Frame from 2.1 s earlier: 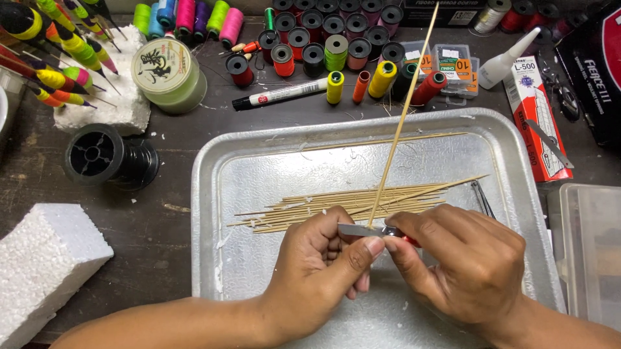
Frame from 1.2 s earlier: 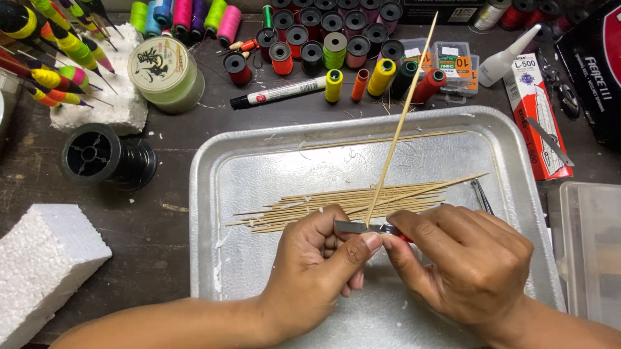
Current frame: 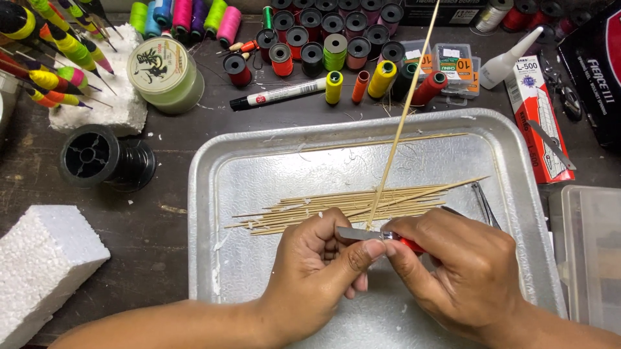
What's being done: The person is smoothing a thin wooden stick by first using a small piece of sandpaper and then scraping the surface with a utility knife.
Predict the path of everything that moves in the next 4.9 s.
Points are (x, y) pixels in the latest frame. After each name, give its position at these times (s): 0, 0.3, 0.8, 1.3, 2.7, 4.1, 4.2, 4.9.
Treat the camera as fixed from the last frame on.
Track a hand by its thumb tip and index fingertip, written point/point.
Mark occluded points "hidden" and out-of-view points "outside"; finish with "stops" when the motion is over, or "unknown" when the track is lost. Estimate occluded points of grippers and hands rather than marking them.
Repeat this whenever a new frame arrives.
thin wooden stick: (401, 124) (395, 132) (406, 115) (408, 115) (411, 123) (405, 108) (405, 107) (403, 115)
red-handled utility knife: (395, 237) (389, 233) (393, 221) (400, 231) (393, 233) (387, 229) (398, 230) (399, 239)
left hand: (382, 246)/(366, 260) (370, 235)/(350, 259) (367, 233)/(362, 244) (374, 241)/(352, 250) (372, 246)/(345, 262) (372, 243)/(350, 253) (373, 245)/(355, 250) (381, 252)/(351, 260)
right hand: (390, 243)/(389, 234) (378, 235)/(388, 227) (388, 227)/(381, 227) (391, 237)/(390, 235) (385, 242)/(390, 227) (388, 234)/(380, 240) (389, 236)/(385, 234) (393, 242)/(391, 242)

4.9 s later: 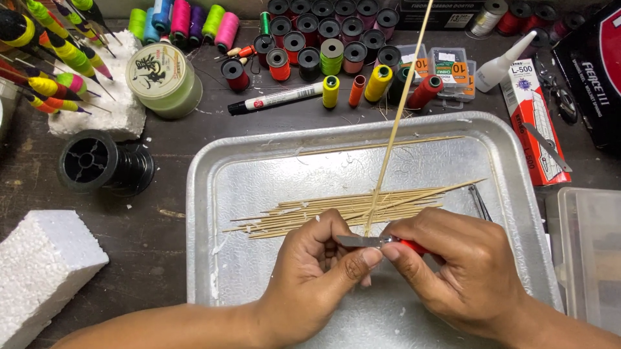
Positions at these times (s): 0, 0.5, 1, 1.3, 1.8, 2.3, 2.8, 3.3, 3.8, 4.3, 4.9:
thin wooden stick: (398, 118) (419, 138) (409, 116) (409, 118) (408, 117) (399, 127) (402, 121) (411, 138) (413, 126) (418, 128) (464, 161)
red-handled utility knife: (396, 241) (431, 204) (400, 242) (397, 242) (396, 246) (389, 234) (393, 238) (391, 237) (394, 241) (405, 235) (460, 211)
left hand: (378, 254)/(348, 263) (379, 263)/(362, 269) (380, 256)/(357, 259) (379, 254)/(356, 262) (378, 257)/(349, 266) (370, 246)/(349, 259) (372, 249)/(353, 259) (372, 249)/(349, 262) (374, 254)/(353, 263) (371, 246)/(357, 250) (390, 266)/(370, 268)
right hand: (389, 245)/(388, 244) (421, 203)/(418, 206) (392, 247)/(390, 248) (390, 246)/(388, 250) (390, 249)/(389, 251) (384, 237)/(390, 229) (388, 244)/(386, 245) (385, 243)/(391, 234) (386, 247)/(386, 246) (391, 253)/(384, 247) (413, 215)/(410, 221)

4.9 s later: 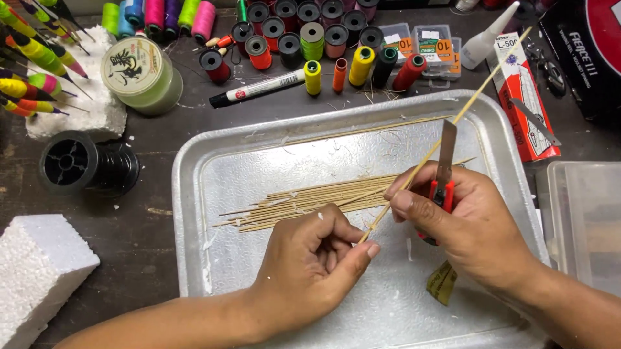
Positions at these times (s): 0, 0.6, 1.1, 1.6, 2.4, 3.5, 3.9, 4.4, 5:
thin wooden stick: (443, 138) (412, 121) (404, 105) (385, 118) (379, 112) (379, 112) (385, 119) (383, 112) (392, 118)
red-handled utility knife: (442, 189) (430, 184) (391, 225) (385, 226) (383, 226) stops
left hand: (373, 248)/(354, 252) (367, 233)/(365, 241) (361, 234)/(354, 242) (362, 235)/(346, 247) (359, 238)/(339, 252) (360, 238)/(343, 249) (356, 235)/(335, 252) (362, 238)/(345, 248) (357, 235)/(336, 254)
right hand: (395, 196)/(394, 202) (443, 192)/(393, 177) (388, 228)/(379, 229) (384, 229)/(377, 235) (378, 231)/(376, 228) (377, 233)/(374, 235) (371, 226)/(378, 216) (377, 233)/(377, 234) (373, 230)/(377, 220)

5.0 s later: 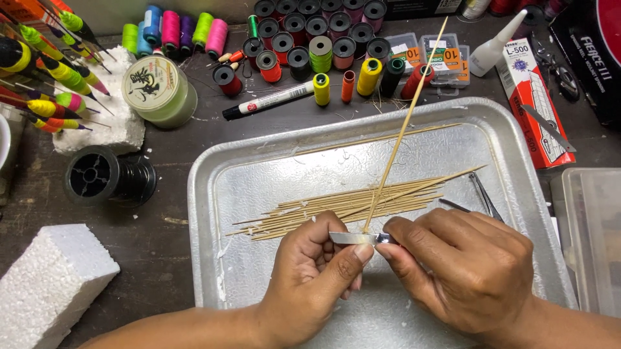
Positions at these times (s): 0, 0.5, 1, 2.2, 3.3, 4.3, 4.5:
thin wooden stick: (402, 132) (402, 133) (393, 130) (390, 129) (383, 120) (386, 130) (389, 126)
left hand: (369, 247)/(349, 266) (369, 250)/(350, 266) (369, 248)/(359, 254) (374, 254)/(353, 263) (374, 251)/(349, 253) (371, 248)/(350, 255) (375, 250)/(343, 260)
right hand: (385, 243)/(389, 232) (384, 242)/(389, 234) (388, 239)/(386, 234) (386, 249)/(386, 242) (386, 237)/(385, 243) (385, 241)/(383, 238) (384, 243)/(382, 244)

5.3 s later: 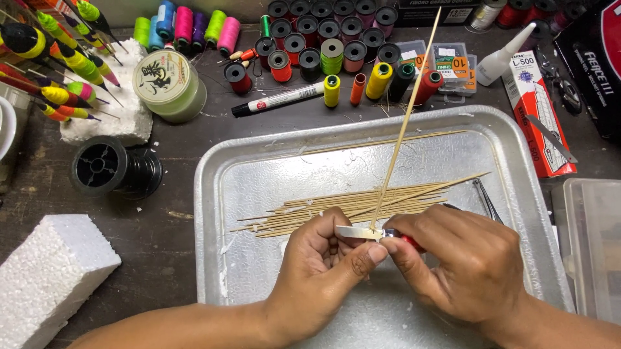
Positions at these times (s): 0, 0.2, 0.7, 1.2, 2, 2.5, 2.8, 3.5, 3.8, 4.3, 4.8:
thin wooden stick: (403, 128) (410, 127) (397, 137) (398, 130) (395, 131) (391, 129) (388, 133) (452, 171) (376, 203) (388, 207) (368, 239)
red-handled utility knife: (397, 234) (398, 240) (393, 235) (395, 237) (393, 239) (392, 236) (394, 232) (468, 209) (467, 214) (449, 225) (421, 236)
left hand: (381, 249)/(351, 256) (386, 254)/(346, 261) (379, 247)/(353, 256) (381, 249)/(348, 257) (384, 251)/(346, 258) (384, 251)/(346, 255) (383, 250)/(355, 252) (389, 258)/(378, 261) (292, 178)/(321, 195) (326, 240)/(344, 227) (373, 245)/(375, 253)
right hand: (393, 239)/(391, 230) (391, 246)/(390, 245) (391, 237)/(389, 231) (386, 242)/(384, 239) (385, 245)/(380, 241) (389, 239)/(388, 231) (390, 235)/(392, 226) (461, 171)/(438, 162) (441, 198)/(434, 182) (409, 241)/(397, 238) (397, 251)/(377, 253)

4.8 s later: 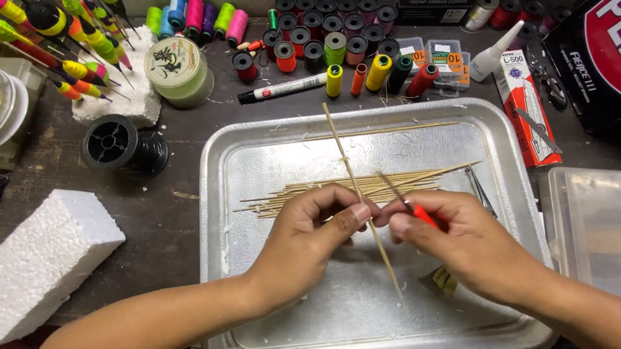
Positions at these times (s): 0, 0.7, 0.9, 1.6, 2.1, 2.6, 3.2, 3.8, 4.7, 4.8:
thin wooden stick: (364, 206) (356, 216) (359, 219) (360, 216) (358, 214) (352, 215) (359, 219) stops
red-handled utility knife: (413, 208) (399, 206) (385, 213) (386, 214) (383, 216) (380, 209) (394, 191) (385, 211) stops
left hand: (368, 210)/(370, 219) (363, 213)/(359, 224) (361, 223)/(360, 227) (368, 228)/(363, 229) (364, 224)/(350, 236) (359, 218)/(343, 235) (369, 229)/(357, 238) (364, 220)/(356, 233) (365, 225)/(358, 232) (366, 224)/(350, 233)
right hand: (391, 222)/(372, 227) (395, 212)/(384, 203) (382, 216)/(380, 209) (384, 217)/(382, 211) (382, 215)/(381, 213) (374, 209)/(380, 205) (393, 193)/(394, 194) (381, 215)/(378, 212) (385, 210)/(383, 208) (383, 213)/(383, 213)

